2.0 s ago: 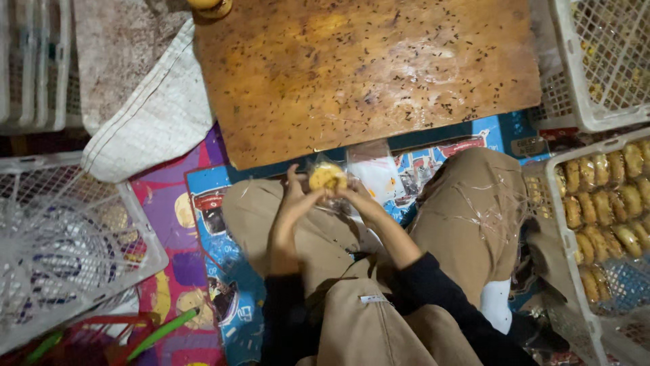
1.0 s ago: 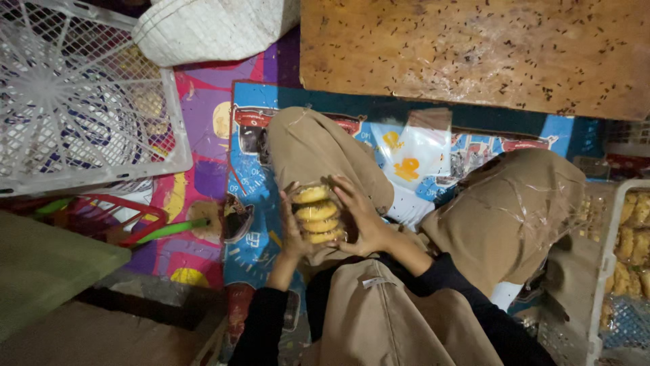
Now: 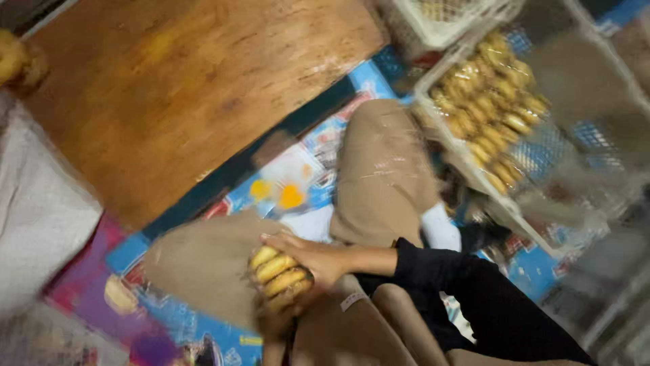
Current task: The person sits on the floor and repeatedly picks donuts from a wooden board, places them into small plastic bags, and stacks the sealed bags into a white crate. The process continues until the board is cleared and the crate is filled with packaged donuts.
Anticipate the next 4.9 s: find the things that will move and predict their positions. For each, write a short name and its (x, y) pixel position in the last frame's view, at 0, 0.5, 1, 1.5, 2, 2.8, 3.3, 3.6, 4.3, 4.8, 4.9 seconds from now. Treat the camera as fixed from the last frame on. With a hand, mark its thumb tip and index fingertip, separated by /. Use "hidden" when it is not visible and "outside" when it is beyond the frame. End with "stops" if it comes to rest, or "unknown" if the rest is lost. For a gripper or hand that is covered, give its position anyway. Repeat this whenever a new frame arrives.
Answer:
stack of bagged donuts: (279, 274) (601, 156) (535, 158) (550, 161) stops
donut with chocolate sprinkles: (6, 56) (6, 56) (6, 56) (6, 56) (6, 56) (6, 56) (6, 56) (6, 56) (76, 137) (141, 237) (159, 237)
small clear plastic bag with yellow logo: hidden hidden hidden hidden (269, 192) (274, 193) (268, 181) (154, 242) (101, 248) (108, 249) (129, 256)
left hand: (310, 294)/(252, 266) (389, 226)/(360, 176) (335, 206)/(319, 177) (295, 214)/(278, 198) (289, 206)/(271, 194) (294, 206)/(274, 193) (292, 206)/(287, 186) (126, 255)/(137, 234) (77, 272)/(88, 250) (126, 250)/(110, 208) (154, 246)/(119, 215)
right hand: (302, 307)/(265, 238) (569, 174)/(602, 137) (526, 161)/(556, 130) outside/(645, 142) (365, 176)/(358, 167) (246, 175)/(244, 169) (299, 196)/(288, 186) (221, 256)/(190, 241) (94, 159)/(63, 117) (179, 257)/(148, 233) (183, 254)/(161, 239)

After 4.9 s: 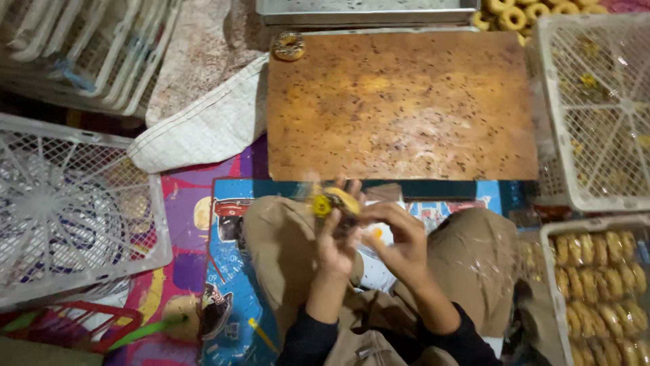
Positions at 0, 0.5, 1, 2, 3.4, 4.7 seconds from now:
donut with chocolate sprinkles: (339, 206) (465, 266) (430, 264) (304, 251) hidden hidden
small clear plastic bag with yellow logo: (326, 205) (478, 268) (443, 264) (304, 250) hidden hidden
left hand: (329, 210)/(311, 178) (451, 281)/(442, 273) (410, 267)/(417, 262) (290, 244)/(289, 250) (396, 251)/(398, 250) (404, 263)/(404, 261)
right hand: (362, 225)/(359, 207) (485, 281)/(483, 249) (488, 259)/(496, 245) (314, 253)/(312, 255) outside (613, 362)/outside

